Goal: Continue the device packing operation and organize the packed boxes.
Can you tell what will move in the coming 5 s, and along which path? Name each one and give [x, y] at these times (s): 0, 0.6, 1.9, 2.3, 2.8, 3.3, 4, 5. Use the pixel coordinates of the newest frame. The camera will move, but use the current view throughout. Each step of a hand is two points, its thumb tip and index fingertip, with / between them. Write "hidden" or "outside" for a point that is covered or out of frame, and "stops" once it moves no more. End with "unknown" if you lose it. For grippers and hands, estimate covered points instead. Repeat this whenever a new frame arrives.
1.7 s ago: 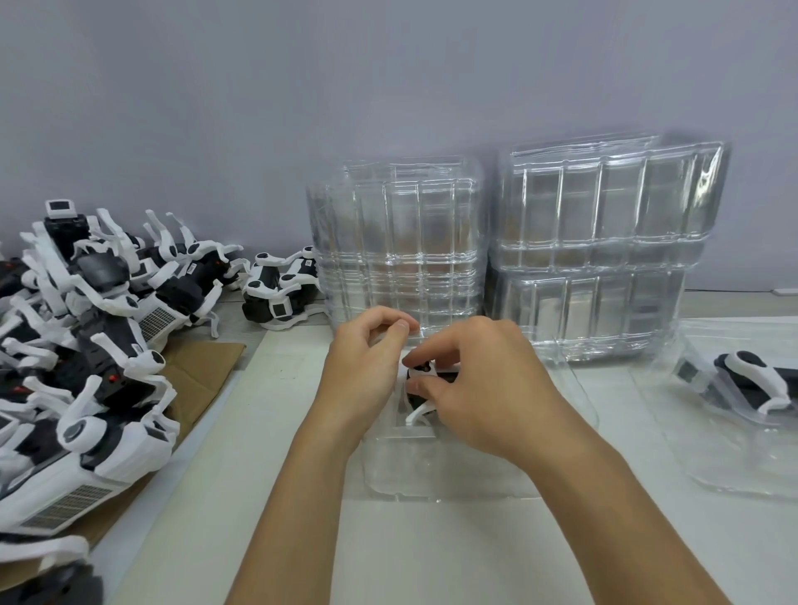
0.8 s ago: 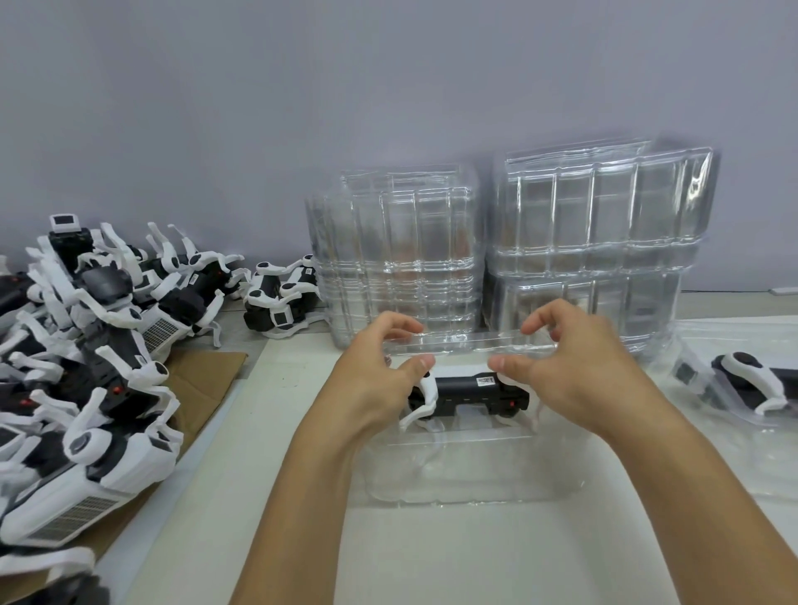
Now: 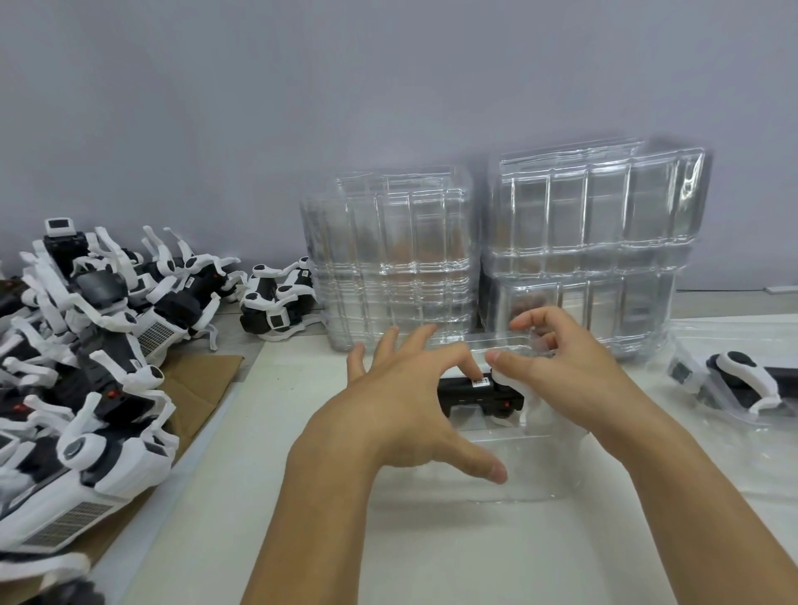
black and white robot dog toy: [464, 394] [466, 348] [477, 296] [481, 290] [481, 291] [459, 271] [359, 238] [416, 259]
clear plastic tray: [471, 422] [475, 362] [493, 301] [500, 305] [496, 298] [466, 292] [338, 251] [397, 264]
left hand: [511, 475]/[491, 377] [521, 425]/[494, 334] [523, 379]/[497, 286] [528, 394]/[506, 294] [528, 381]/[500, 283] [450, 299]/[446, 262] [287, 267]/[362, 262] [337, 266]/[416, 261]
right hand: [482, 344]/[507, 319] [556, 279]/[531, 300] [656, 250]/[622, 236] [536, 264]/[557, 218] [619, 228]/[569, 211] [567, 223]/[558, 194] [409, 309]/[411, 267] [437, 344]/[451, 314]

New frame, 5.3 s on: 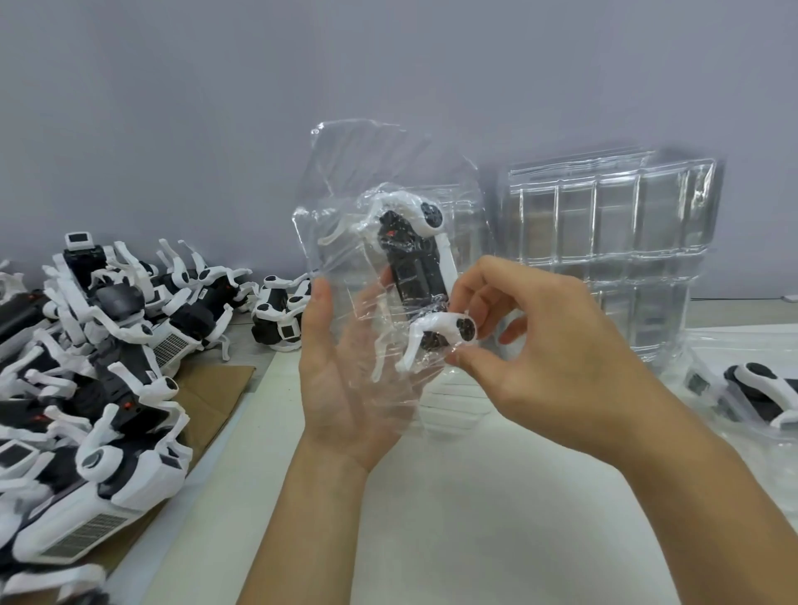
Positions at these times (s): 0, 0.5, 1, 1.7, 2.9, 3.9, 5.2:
black and white robot dog toy: [415, 268] [464, 293] [457, 288] [428, 278] [434, 387] [450, 403] [672, 416]
clear plastic tray: [397, 274] [440, 303] [437, 301] [406, 283] [440, 414] [460, 437] [658, 443]
left hand: [340, 278]/[412, 268] [385, 289]/[446, 286] [383, 288]/[447, 287] [354, 281]/[427, 281] [490, 451]/[461, 374] [376, 362]/[408, 347] [418, 357]/[438, 364]
right hand: [441, 350]/[453, 326] [482, 242]/[500, 238] [476, 252]/[474, 210] [470, 256]/[451, 218] [521, 319]/[517, 323] [389, 419]/[392, 370] [529, 392]/[477, 347]

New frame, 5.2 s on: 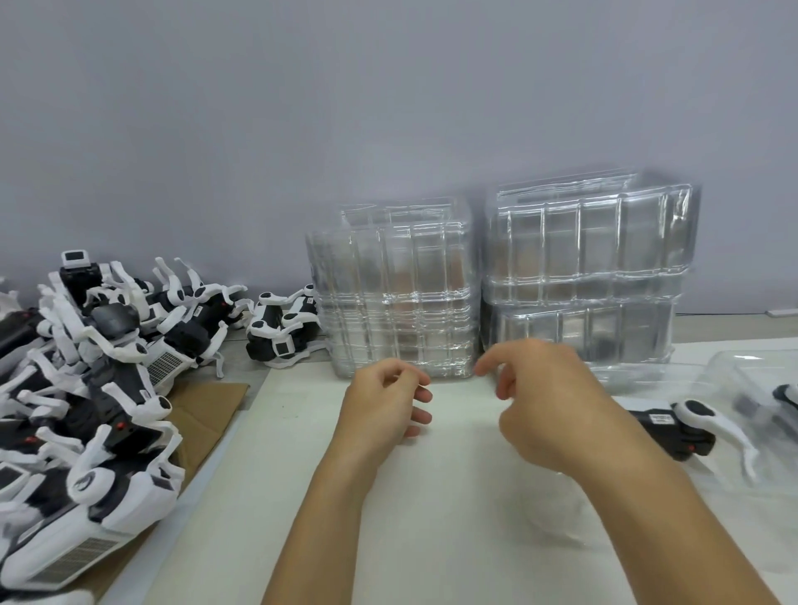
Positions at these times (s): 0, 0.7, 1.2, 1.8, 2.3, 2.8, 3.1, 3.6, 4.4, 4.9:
black and white robot dog toy: [661, 432] [794, 415] stops
clear plastic tray: [648, 459] [781, 440] stops
bunch of nested clear trays: [591, 232] [591, 232] [591, 232] [598, 224] [598, 212] [595, 170] [609, 216] [578, 88] [344, 300] [384, 396]
left hand: [411, 375]/[431, 381] [410, 370]/[429, 377] [562, 224]/[552, 166] [553, 205]/[550, 214] [562, 180]/[558, 194] [550, 135]/[552, 150] [562, 176]/[571, 191] [505, 60]/[507, 92] [268, 319]/[273, 300] [328, 392]/[343, 399]
right hand: [520, 409]/[469, 365] [614, 348]/[581, 330] [497, 349]/[493, 317] [539, 308]/[549, 274] [538, 312]/[542, 281] [536, 313]/[541, 282] [567, 288]/[551, 268] [549, 301]/[558, 269] [354, 312]/[344, 317] [417, 398]/[392, 383]

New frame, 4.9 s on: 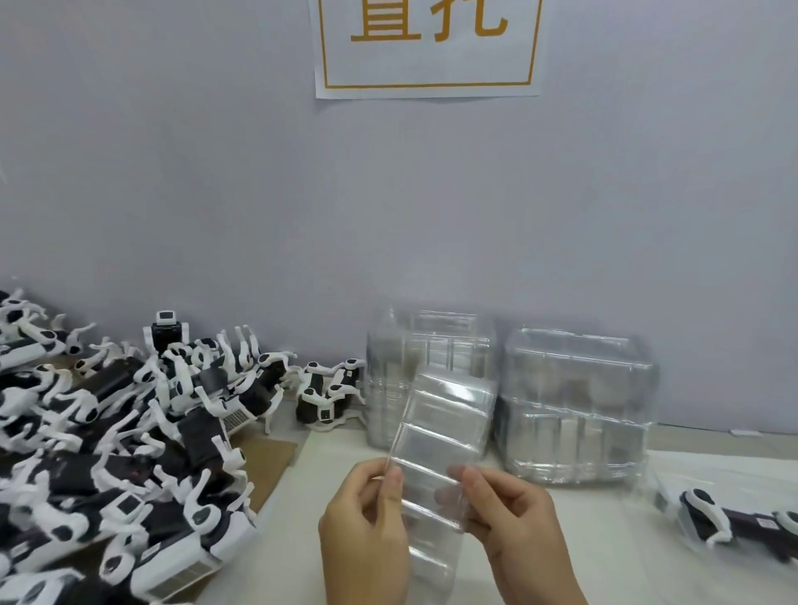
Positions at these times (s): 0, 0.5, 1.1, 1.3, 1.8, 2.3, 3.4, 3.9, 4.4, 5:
bunch of nested clear trays: [434, 474] [445, 475] [433, 474] [435, 467] [432, 489] [434, 484] [542, 448] [602, 385] [605, 276] [583, 347]
clear plastic tray: hidden hidden hidden hidden hidden hidden [341, 439] [416, 521] [410, 520] [408, 516]
left hand: [392, 465]/[406, 473] [402, 465]/[420, 471] [459, 484]/[418, 465] [459, 484]/[418, 457] [439, 467]/[423, 467] [426, 466]/[417, 470] [299, 441]/[330, 458] [445, 533]/[425, 522] [342, 496]/[329, 480] [339, 478]/[338, 463]
right hand: [463, 479]/[442, 465] [479, 483]/[455, 478] [460, 468]/[448, 469] [469, 463]/[455, 463] [458, 467]/[449, 477] [467, 465]/[459, 466] [597, 443]/[588, 437] [667, 397]/[645, 375] [593, 307]/[606, 285] [543, 354]/[533, 386]

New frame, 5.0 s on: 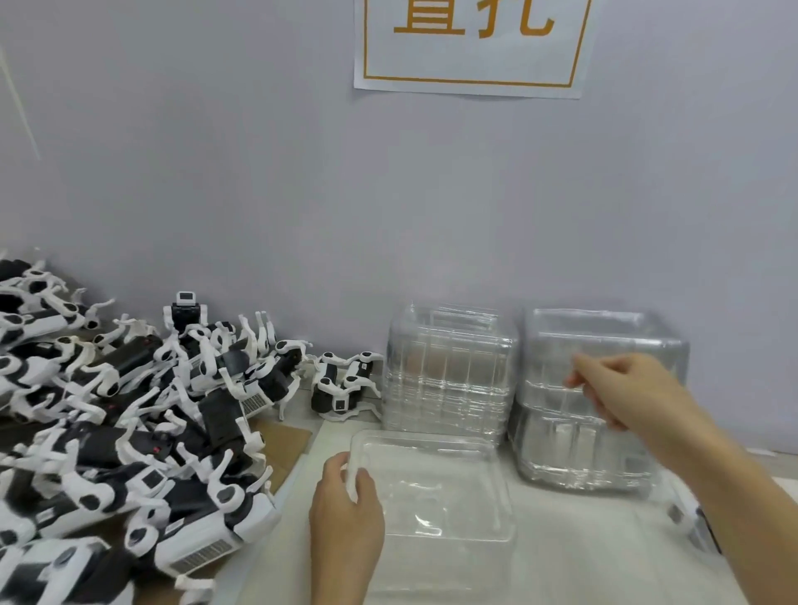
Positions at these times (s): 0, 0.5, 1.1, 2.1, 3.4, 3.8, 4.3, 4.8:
clear plastic tray: [430, 509] [430, 519] [423, 521] [446, 523] [479, 541] [471, 540] stops
black and white robot dog toy: [340, 390] [335, 388] [340, 387] [440, 425] [476, 467] [463, 492] [460, 496] [462, 499]
left hand: [360, 468]/[358, 453] [365, 471]/[363, 458] [370, 471]/[367, 453] [393, 442]/[391, 393] [428, 518]/[433, 453] [412, 509]/[421, 459] [414, 465]/[421, 464] [416, 466]/[416, 461]
right hand: [571, 358]/[560, 390] [323, 391]/[334, 393] [343, 381]/[338, 373] [489, 446]/[471, 434] [466, 472]/[460, 446] [462, 496]/[449, 466] [457, 499]/[441, 467] [464, 502]/[453, 486]

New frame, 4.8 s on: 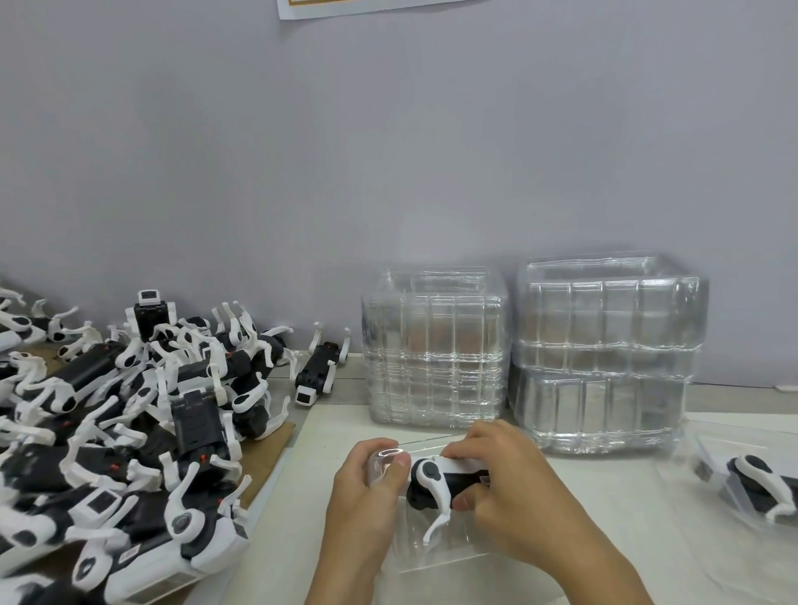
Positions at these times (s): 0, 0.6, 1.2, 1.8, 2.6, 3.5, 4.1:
black and white robot dog toy: [459, 480] [458, 488] [456, 492] [456, 496] [459, 498] [455, 492] [455, 492]
left hand: [402, 451]/[402, 445] [402, 464]/[402, 444] [397, 483]/[402, 452] [398, 491]/[401, 455] [399, 479]/[400, 450] [389, 478]/[392, 446] [388, 462]/[395, 442]
right hand: [459, 485]/[445, 468] [453, 488]/[438, 474] [449, 493]/[428, 454] [409, 488]/[395, 479] [473, 460]/[473, 442] [503, 493]/[492, 463] [489, 513]/[482, 456]

